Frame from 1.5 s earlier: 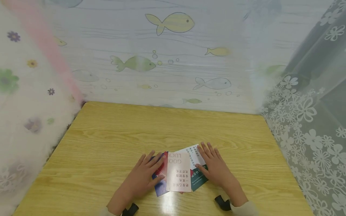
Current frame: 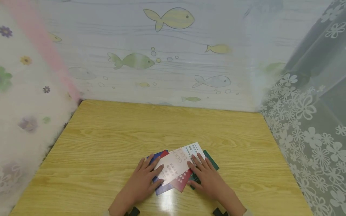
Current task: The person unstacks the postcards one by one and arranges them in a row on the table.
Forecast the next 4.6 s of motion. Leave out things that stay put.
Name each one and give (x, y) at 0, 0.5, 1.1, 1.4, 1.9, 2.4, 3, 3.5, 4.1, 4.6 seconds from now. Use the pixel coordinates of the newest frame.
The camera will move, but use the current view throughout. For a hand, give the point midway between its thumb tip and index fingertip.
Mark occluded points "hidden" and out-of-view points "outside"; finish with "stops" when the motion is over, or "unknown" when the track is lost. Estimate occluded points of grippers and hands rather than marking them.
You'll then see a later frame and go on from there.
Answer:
pink postcard: (172, 167) (170, 164) (171, 164) (171, 162) (170, 158) (170, 156) (169, 153) (169, 150) (169, 138) (164, 123)
left hand: (162, 173) (160, 167) (155, 163) (155, 162) (154, 157) (154, 155) (155, 152) (153, 150) (152, 137) (150, 123)
right hand: (186, 172) (185, 177) (185, 163) (184, 162) (183, 158) (183, 156) (183, 153) (183, 151) (182, 140) (177, 124)

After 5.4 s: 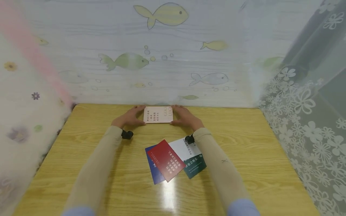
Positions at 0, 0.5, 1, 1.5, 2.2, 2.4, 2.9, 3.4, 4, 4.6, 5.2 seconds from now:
red postcard: (166, 160) (166, 160) (166, 160) (166, 160) (166, 160) (166, 160) (166, 160) (166, 160) (167, 160) (171, 155) (172, 151)
blue postcard: (155, 169) (155, 169) (155, 169) (155, 169) (155, 169) (155, 169) (155, 169) (155, 169) (155, 169) (162, 169) (164, 165)
left hand: (144, 115) (143, 115) (143, 113) (143, 114) (143, 114) (143, 114) (143, 115) (151, 134) (158, 157) (160, 160) (161, 157)
right hand: (169, 115) (168, 117) (168, 114) (168, 115) (168, 114) (169, 113) (170, 120) (169, 146) (168, 172) (175, 161) (184, 155)

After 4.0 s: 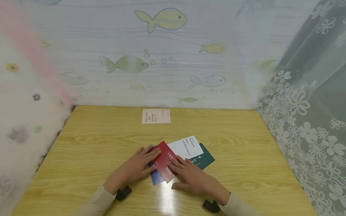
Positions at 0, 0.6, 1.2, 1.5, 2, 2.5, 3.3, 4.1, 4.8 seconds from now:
red postcard: (166, 161) (170, 156) (172, 153) (172, 153) (172, 155) (172, 153) (171, 153) (174, 153) (175, 151)
blue postcard: (156, 176) (162, 170) (163, 167) stops
left hand: (157, 159) (160, 162) (160, 159) (161, 160) (160, 161) (161, 161) (160, 151) stops
right hand: (168, 174) (174, 162) (183, 157) (186, 156) (186, 157) (186, 157) (186, 157) (189, 153) (190, 150)

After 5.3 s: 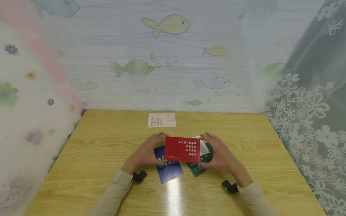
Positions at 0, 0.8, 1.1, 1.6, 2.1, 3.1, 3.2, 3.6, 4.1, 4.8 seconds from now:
red postcard: (182, 149) (185, 146) (195, 157) (195, 153) (193, 148) (192, 133) (192, 133) (192, 131) (193, 131) (191, 128)
left hand: (166, 148) (169, 144) (176, 155) (176, 152) (175, 146) (176, 133) stops
right hand: (198, 150) (200, 147) (207, 155) (207, 152) (205, 147) (203, 133) (203, 132) (203, 130) stops

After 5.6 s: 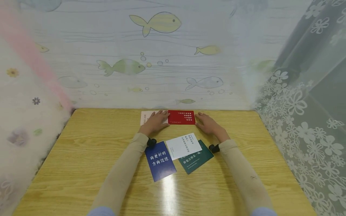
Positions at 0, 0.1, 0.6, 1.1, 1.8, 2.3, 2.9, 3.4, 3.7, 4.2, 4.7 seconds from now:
white postcard: (183, 146) (183, 146) (183, 147) (182, 152) (180, 158) (178, 159) (177, 160) (178, 160) stops
blue postcard: (160, 161) (160, 161) (160, 161) (158, 164) (154, 169) (150, 170) stops
left hand: (168, 120) (168, 120) (166, 131) (168, 149) (167, 158) stops
right hand: (194, 119) (194, 120) (189, 137) (188, 148) (190, 160) stops

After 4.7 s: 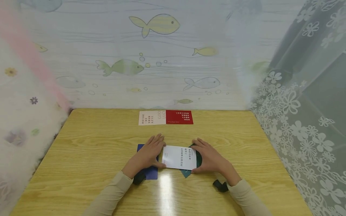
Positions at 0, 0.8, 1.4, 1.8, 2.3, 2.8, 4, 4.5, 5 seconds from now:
white postcard: (180, 157) (183, 152) (185, 151) (187, 150) (189, 149) (192, 147) (202, 134) (206, 128) (207, 123)
left hand: (164, 157) (167, 152) (168, 151) (169, 150) unknown
right hand: (189, 159) (196, 153) (200, 152) (201, 151) (203, 151) (205, 149) (214, 136) (216, 130) (217, 124)

